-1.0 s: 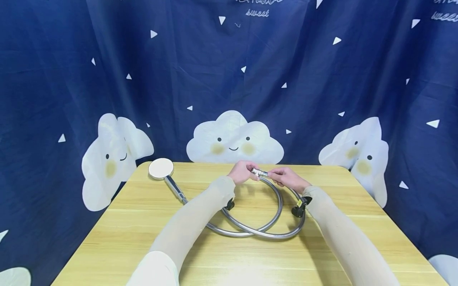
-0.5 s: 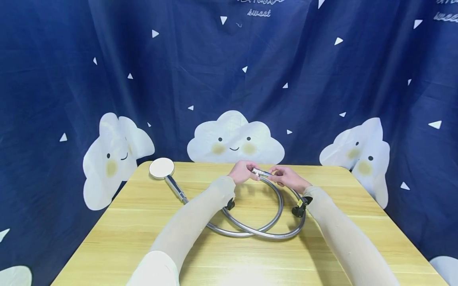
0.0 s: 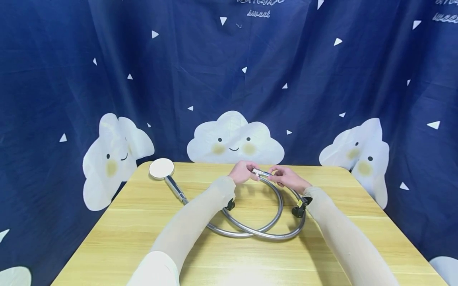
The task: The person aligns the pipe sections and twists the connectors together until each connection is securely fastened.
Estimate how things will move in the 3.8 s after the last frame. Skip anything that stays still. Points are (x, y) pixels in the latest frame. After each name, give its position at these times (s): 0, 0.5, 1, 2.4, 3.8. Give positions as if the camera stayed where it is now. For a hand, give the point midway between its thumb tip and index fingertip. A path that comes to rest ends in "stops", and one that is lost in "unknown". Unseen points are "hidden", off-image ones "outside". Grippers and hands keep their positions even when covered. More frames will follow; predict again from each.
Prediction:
small chrome valve connector: (255, 171) (255, 171) (255, 171) (258, 170) (270, 170)
right hand: (267, 177) (266, 178) (266, 178) (270, 179) (280, 176)

